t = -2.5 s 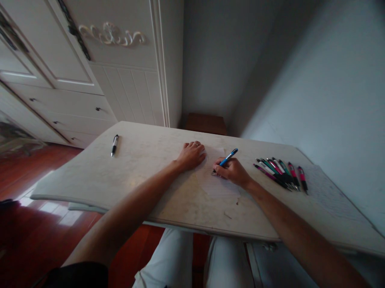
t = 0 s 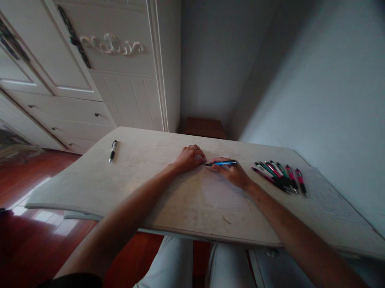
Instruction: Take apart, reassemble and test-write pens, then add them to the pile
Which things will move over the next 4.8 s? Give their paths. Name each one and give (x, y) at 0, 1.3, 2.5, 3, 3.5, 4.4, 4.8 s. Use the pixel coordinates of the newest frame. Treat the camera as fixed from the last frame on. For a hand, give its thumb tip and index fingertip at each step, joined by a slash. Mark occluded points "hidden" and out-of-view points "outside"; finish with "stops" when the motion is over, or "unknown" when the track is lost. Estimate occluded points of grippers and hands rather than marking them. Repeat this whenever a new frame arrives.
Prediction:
blue pen with black grip: (220, 163) (229, 159) (234, 154) (238, 152) (240, 151) (235, 151) (232, 152)
left hand: (205, 159)/(204, 158) (206, 160)/(205, 159) (205, 160)/(205, 159) (203, 157)/(202, 157) (200, 155)/(200, 154) stops
right hand: (212, 166)/(209, 164) (219, 161)/(217, 163) (225, 155)/(224, 159) (228, 151)/(227, 151) (234, 147)/(231, 156) (234, 148)/(241, 140) (231, 150)/(242, 138)

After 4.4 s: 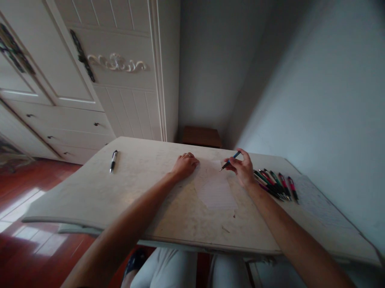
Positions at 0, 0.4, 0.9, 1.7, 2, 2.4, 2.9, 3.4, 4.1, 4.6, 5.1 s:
blue pen with black grip: (231, 160) (228, 161) (228, 162) (231, 163) (232, 163) (241, 165) (283, 173) (287, 180) (300, 191) (298, 190) (296, 189)
right hand: (230, 158)/(236, 149) (227, 159)/(237, 148) (227, 159)/(236, 148) (229, 157)/(233, 150) (229, 157)/(229, 154) (239, 163)/(240, 161) (281, 172)/(279, 173) (286, 175)/(282, 175) (298, 186)/(296, 188) stops

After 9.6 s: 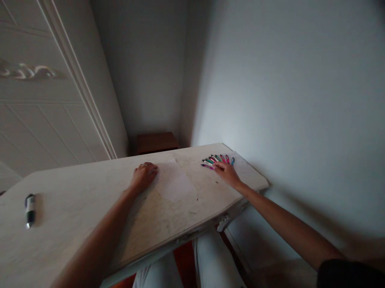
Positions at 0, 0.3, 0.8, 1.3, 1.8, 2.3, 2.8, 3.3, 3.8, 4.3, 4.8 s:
black and white pen: (30, 210) (30, 210) (30, 210) (30, 210) (28, 215) (45, 209) (163, 169) (167, 165) (168, 160) (173, 165) (162, 171)
left hand: (156, 170)/(157, 169) (156, 170)/(158, 169) (156, 171)/(158, 168) (127, 172)/(132, 168) (26, 231)/(18, 241) (10, 218)/(10, 219) (151, 152)/(148, 158) (151, 158)/(150, 161) (155, 157)/(155, 162) (161, 160)/(162, 166) (154, 156)/(156, 162)
right hand: (214, 167)/(211, 167) (188, 166)/(185, 167) (182, 164)/(180, 165) (180, 166)/(179, 167) (180, 166)/(177, 167) (181, 167)/(177, 167) (181, 166)/(177, 168) (176, 175)/(174, 174) (183, 162)/(182, 168) (184, 160)/(184, 164) (182, 168)/(182, 169)

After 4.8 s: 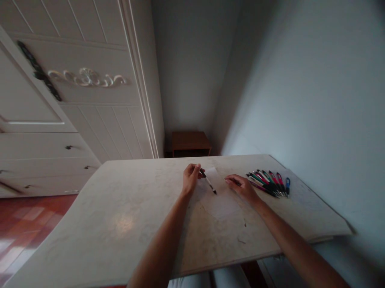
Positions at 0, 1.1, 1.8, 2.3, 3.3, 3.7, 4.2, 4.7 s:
black and white pen: (208, 182) (223, 186) (221, 176) (218, 177) (216, 178) (218, 173) (215, 173) (214, 172)
left hand: (201, 164)/(200, 169) (228, 188)/(224, 184) (218, 179)/(214, 175) (214, 175)/(211, 180) (211, 172)/(206, 184) (215, 176)/(208, 171) (210, 170)/(206, 174) (207, 168)/(204, 176)
right hand: (227, 181)/(225, 181) (228, 184)/(226, 191) (238, 170)/(236, 180) (233, 173)/(230, 180) (231, 173)/(228, 182) (234, 171)/(229, 178) (229, 174)/(225, 177) (229, 174)/(226, 174)

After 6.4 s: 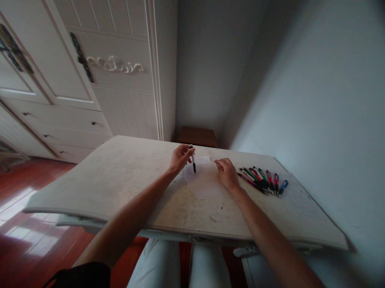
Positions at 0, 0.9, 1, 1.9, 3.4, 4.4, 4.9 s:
black and white pen: (193, 159) (199, 158) (201, 158) (203, 161) stops
left hand: (195, 148)/(191, 149) (194, 149)/(192, 148) (195, 151)/(195, 148) (204, 154)/(196, 155) (207, 158)/(203, 157) (206, 158)/(202, 160) (209, 159)/(206, 157)
right hand: (219, 164)/(212, 162) (211, 164)/(207, 161) (210, 165)/(205, 162) (207, 167)/(206, 169) stops

